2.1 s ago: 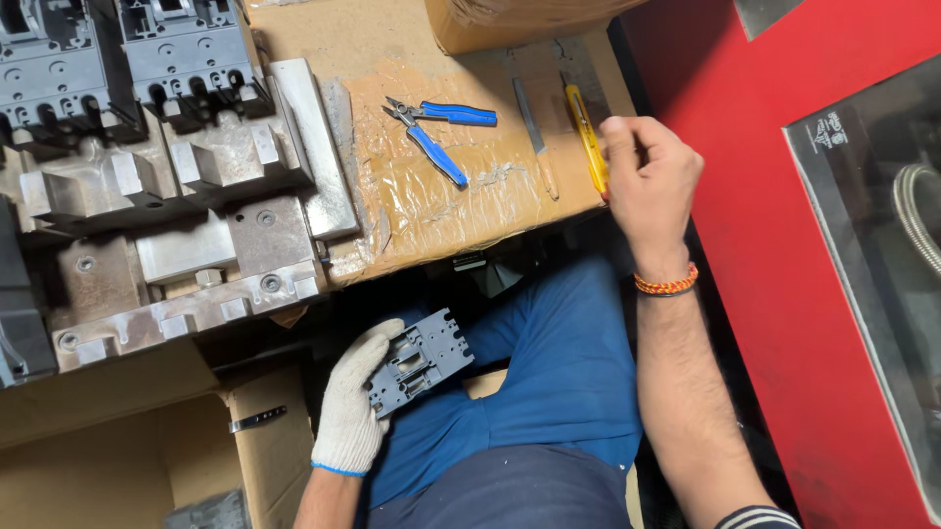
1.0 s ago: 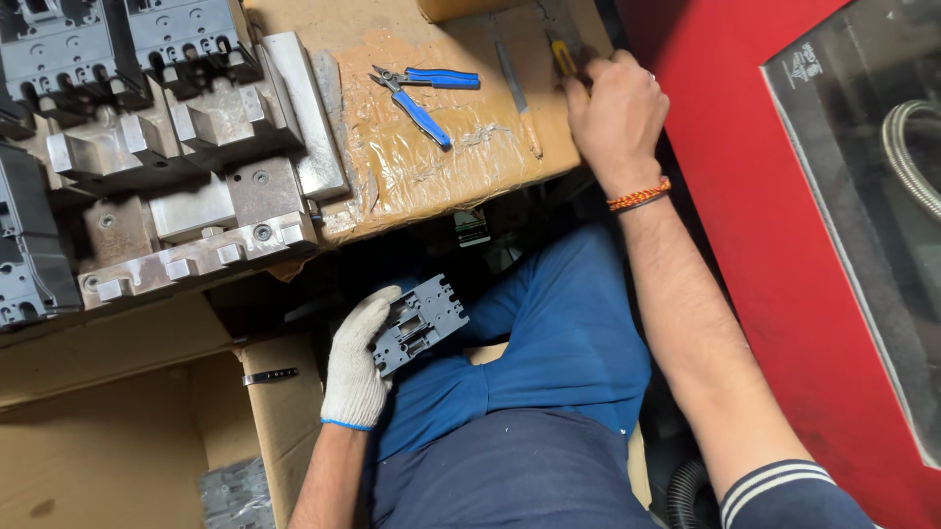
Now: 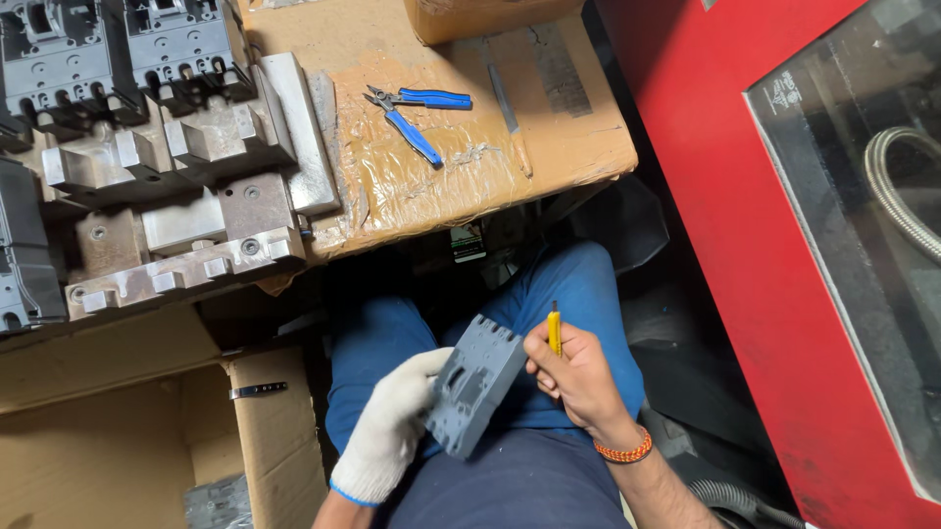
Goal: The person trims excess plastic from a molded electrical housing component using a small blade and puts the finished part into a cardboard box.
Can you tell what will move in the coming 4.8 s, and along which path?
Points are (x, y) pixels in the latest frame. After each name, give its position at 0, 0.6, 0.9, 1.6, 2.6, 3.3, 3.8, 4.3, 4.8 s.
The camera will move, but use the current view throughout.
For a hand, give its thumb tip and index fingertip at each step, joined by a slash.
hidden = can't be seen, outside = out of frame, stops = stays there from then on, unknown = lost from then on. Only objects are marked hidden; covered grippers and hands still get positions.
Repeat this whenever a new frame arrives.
yellow utility knife: (554, 332) (505, 367) (487, 362) (476, 362) (460, 372) (478, 391) (467, 396) (461, 487) (508, 365)
gray molded plastic housing: (473, 385) (374, 347) (378, 351) (376, 350) (370, 349) (378, 344) (389, 343) (382, 333) (392, 352)
left hand: (444, 379)/(476, 352) (371, 365)/(380, 313) (369, 361)/(388, 318) (370, 362)/(386, 320) (367, 363)/(378, 316) (376, 351)/(389, 313) (391, 357)/(403, 313) (403, 348)/(385, 299) (385, 360)/(403, 304)
right hand: (533, 338)/(529, 346) (490, 361)/(477, 344) (470, 358)/(473, 345) (464, 359)/(467, 349) (455, 375)/(459, 367) (458, 392)/(458, 379) (453, 397)/(455, 387) (452, 514)/(448, 503) (500, 359)/(484, 355)

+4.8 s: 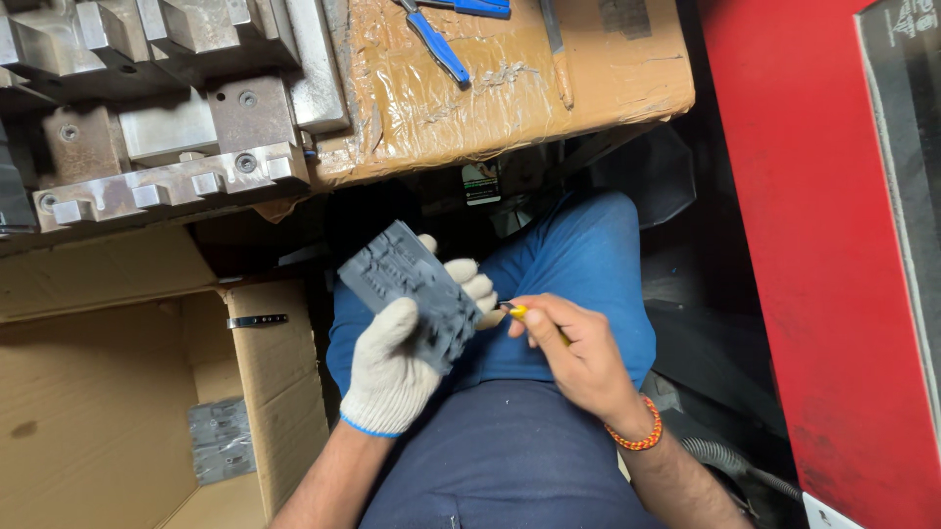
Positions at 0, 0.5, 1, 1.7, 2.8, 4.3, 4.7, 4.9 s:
yellow utility knife: (535, 320) (561, 293) (501, 333) (548, 308) (503, 336) (504, 339) (518, 373) (487, 369)
gray molded plastic housing: (412, 295) (486, 382) (492, 389) (489, 384) (431, 367) (439, 365) (410, 327) (412, 332)
left hand: (405, 303)/(425, 245) (483, 380)/(519, 354) (495, 391)/(527, 370) (488, 384)/(523, 366) (409, 332)/(460, 301) (420, 333)/(468, 315) (388, 328)/(411, 265) (403, 365)/(402, 283)
right hand: (526, 314)/(508, 307) (557, 293)/(546, 266) (511, 340)/(494, 318) (558, 313)/(545, 291) (522, 333)/(500, 317) (510, 351)/(505, 335) (521, 376)/(511, 347) (491, 382)/(487, 356)

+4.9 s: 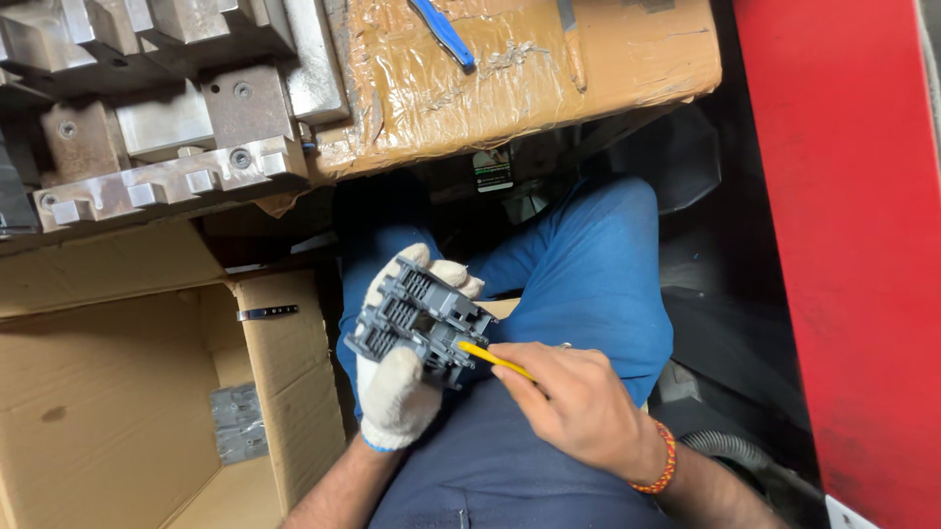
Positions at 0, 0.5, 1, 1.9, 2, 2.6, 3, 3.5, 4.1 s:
yellow utility knife: (497, 361) (469, 338) (467, 348) (556, 317) (554, 314) (599, 241) (650, 71) (596, 19) (596, 19)
gray molded plastic housing: (422, 323) (425, 333) (429, 336) (409, 318) (407, 318) (457, 318) (421, 287) (389, 314) (21, 51)
left hand: (412, 356)/(413, 274) (410, 353)/(421, 333) (434, 372)/(425, 318) (290, 291)/(410, 242) (286, 293)/(409, 242) (470, 341)/(456, 265) (443, 295)/(403, 234) (416, 300)/(353, 221) (64, 47)/outside
right hand: (501, 375)/(497, 349) (488, 354)/(490, 339) (482, 366)/(486, 355) (557, 328)/(552, 309) (556, 326)/(553, 307) (595, 256)/(597, 231) (646, 88)/(671, 48) (628, 124)/(644, 99) (463, 263)/(466, 252)

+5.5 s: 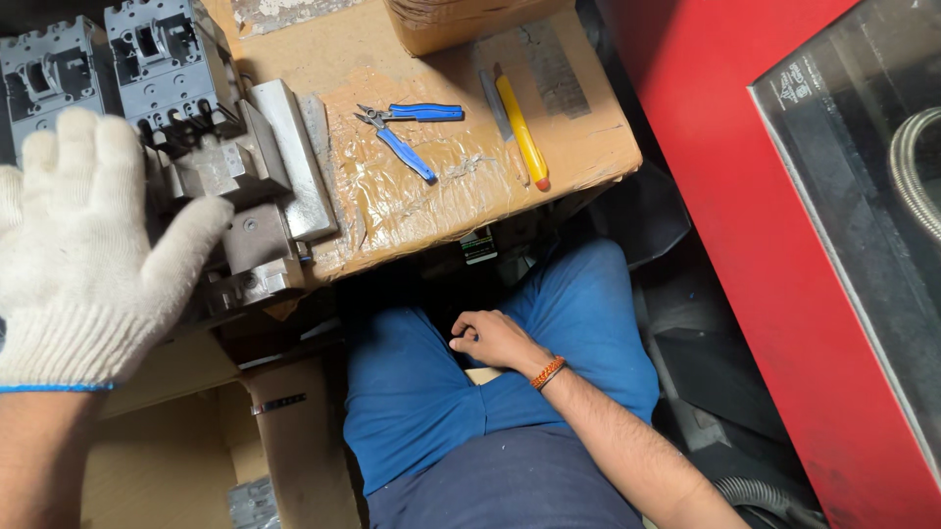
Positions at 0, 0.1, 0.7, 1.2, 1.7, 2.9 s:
gray molded plastic housing: (169, 62) (169, 62) (206, 84) (114, 26) (231, 249) (167, 243)
left hand: (217, 214)/(127, 167) (183, 178)/(100, 148) (203, 33)/outside (127, 58)/(122, 40) (257, 228)/(142, 182) (413, 361)/(399, 349)
right hand: (455, 344)/(457, 333) (455, 343)/(458, 332) (457, 336)/(460, 329) (455, 334)/(459, 330) (456, 348)/(460, 339) (490, 272)/(488, 247)

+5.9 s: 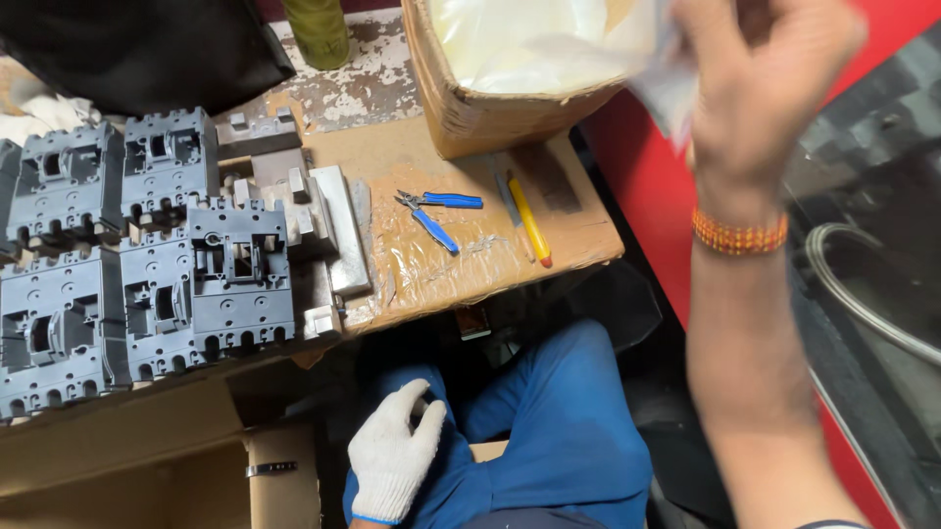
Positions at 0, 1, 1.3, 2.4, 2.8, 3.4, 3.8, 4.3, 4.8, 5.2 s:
gray molded plastic housing: (240, 272) (240, 272) (240, 272) (240, 272) (240, 272) (240, 272) (240, 272) (255, 438) (504, 424) (498, 432)
small clear plastic bag: (659, 66) (520, 396) (496, 437) (488, 392) (471, 393) (456, 393) (453, 399) (456, 379) (462, 370) (467, 379)
left hand: (440, 405)/(426, 383) (499, 433)/(496, 423) (466, 415)/(474, 406) (480, 407)/(480, 403) (453, 389)/(450, 386) (434, 397)/(436, 385) (438, 395)/(441, 386) (448, 399)/(449, 386) (447, 389)/(446, 378) (456, 392)/(454, 389)
right hand: (690, 4)/(688, 17) (515, 411)/(518, 360) (518, 422)/(514, 421) (489, 409)/(496, 439) (482, 402)/(490, 432) (475, 360)/(475, 344) (285, 325)/(317, 287) (353, 442)/(341, 394) (529, 445)/(528, 419) (521, 454)/(514, 420)

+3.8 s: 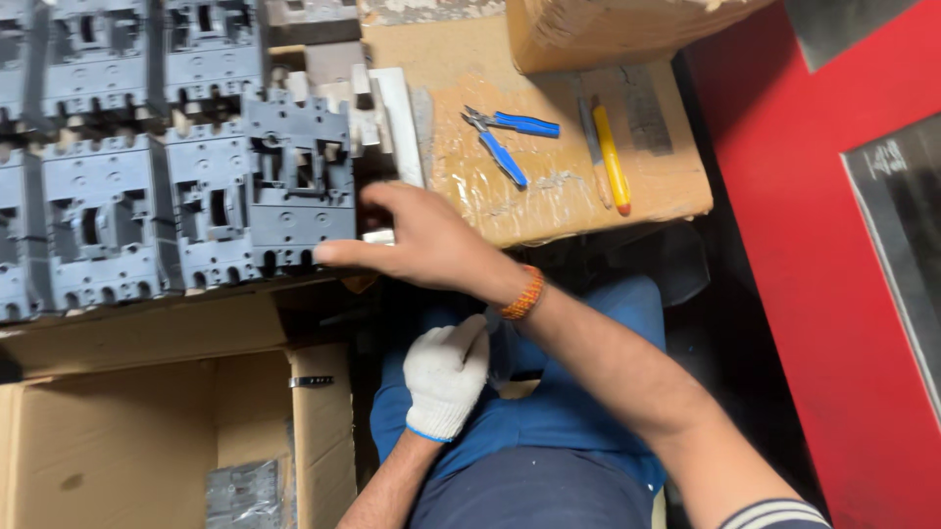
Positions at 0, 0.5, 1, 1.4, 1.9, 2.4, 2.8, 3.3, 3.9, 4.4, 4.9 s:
gray molded plastic housing: (300, 179) (312, 381) (553, 372) (548, 380) (569, 361) (551, 374) (519, 392) (490, 414) (91, 513) (219, 445) hidden
small clear plastic bag: (497, 341) (500, 320) (508, 312) (513, 322) (537, 322) (529, 356) (499, 378) (489, 405) (106, 496) (225, 440) hidden
left hand: (481, 336)/(484, 327) (490, 340)/(493, 326) (490, 331)/(490, 319) (502, 335)/(498, 330) (552, 358)/(544, 368) (522, 368)/(536, 363) (489, 391)/(504, 379) (494, 437)/(483, 392) (113, 517)/(108, 507) (218, 453)/(202, 448) (305, 399)/(289, 388)
right hand: (328, 256)/(359, 213) (407, 389)/(394, 338) (575, 394)/(575, 367) (567, 402)/(563, 368) (566, 380)/(582, 319) (555, 393)/(557, 342) (517, 407)/(501, 361) (497, 401)/(481, 384) (506, 368)/(501, 361) (497, 388)/(496, 380) (498, 367)/(499, 353)

